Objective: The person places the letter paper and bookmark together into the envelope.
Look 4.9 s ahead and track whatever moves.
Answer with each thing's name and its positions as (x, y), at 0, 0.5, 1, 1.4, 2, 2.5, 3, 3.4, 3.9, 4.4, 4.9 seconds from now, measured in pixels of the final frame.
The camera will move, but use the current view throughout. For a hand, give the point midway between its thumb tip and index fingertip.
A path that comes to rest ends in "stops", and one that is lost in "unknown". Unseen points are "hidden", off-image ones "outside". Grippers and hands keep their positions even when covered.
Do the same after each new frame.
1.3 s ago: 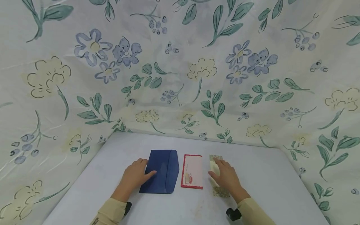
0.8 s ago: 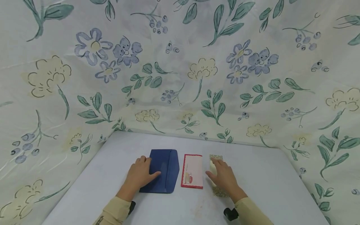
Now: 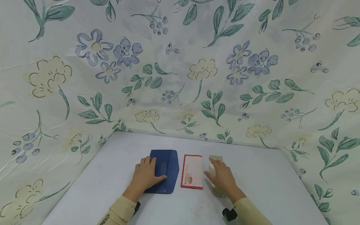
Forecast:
dark blue envelope: (161, 171) (161, 171) (161, 171) (163, 170) (164, 169) (166, 169) (168, 169) (169, 169) stops
left hand: (151, 167) (153, 167) (155, 168) (155, 168) (154, 166) (156, 166) (158, 166) (160, 166) (160, 166) (161, 168) (168, 171)

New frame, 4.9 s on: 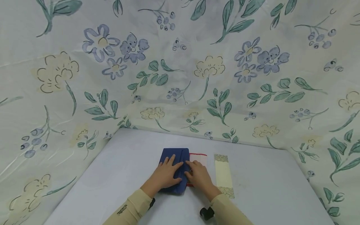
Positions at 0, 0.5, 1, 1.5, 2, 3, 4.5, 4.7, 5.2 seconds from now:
right hand: (177, 166) (177, 167) (178, 167) (178, 167) (178, 167) (179, 167) (187, 163) (188, 163) (191, 163)

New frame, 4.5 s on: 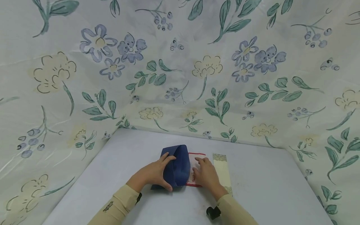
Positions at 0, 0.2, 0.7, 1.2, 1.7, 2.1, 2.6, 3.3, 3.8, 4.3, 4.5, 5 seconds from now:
right hand: (185, 162) (187, 162) (189, 162) (191, 163) (191, 163) (191, 164) (192, 164) (192, 166) stops

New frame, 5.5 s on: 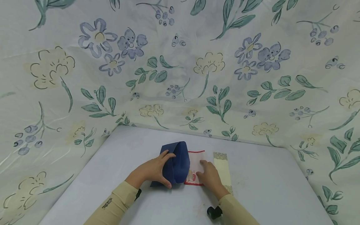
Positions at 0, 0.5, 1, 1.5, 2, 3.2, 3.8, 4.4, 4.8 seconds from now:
red-bordered letter paper: (195, 167) (196, 166) (197, 166) (198, 165) (200, 164) (202, 163) stops
right hand: (189, 166) (191, 165) (192, 162) (194, 161) (196, 159) (198, 158) stops

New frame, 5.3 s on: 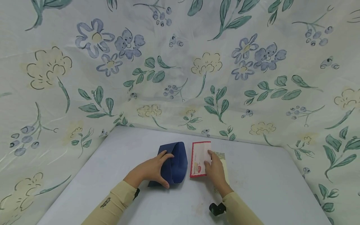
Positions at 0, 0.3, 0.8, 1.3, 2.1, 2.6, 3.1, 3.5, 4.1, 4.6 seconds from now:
red-bordered letter paper: (201, 160) (200, 159) (199, 159) (198, 159) (193, 159) (191, 160) (189, 160) (186, 161) (183, 161) (180, 162)
right hand: (197, 155) (196, 155) (195, 154) (194, 154) (190, 154) (187, 155) (185, 156) (182, 156) (179, 156) (176, 157)

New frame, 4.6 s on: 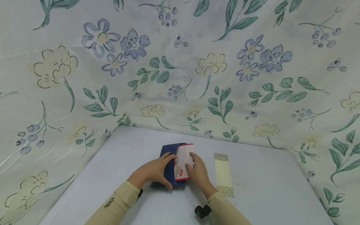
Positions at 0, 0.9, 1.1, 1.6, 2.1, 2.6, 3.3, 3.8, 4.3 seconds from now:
red-bordered letter paper: (183, 162) (180, 163) (180, 163) (179, 163) (178, 163) stops
right hand: (179, 157) (177, 159) (175, 159) (174, 159) (174, 158) (170, 158) (169, 160) (175, 159) (181, 158)

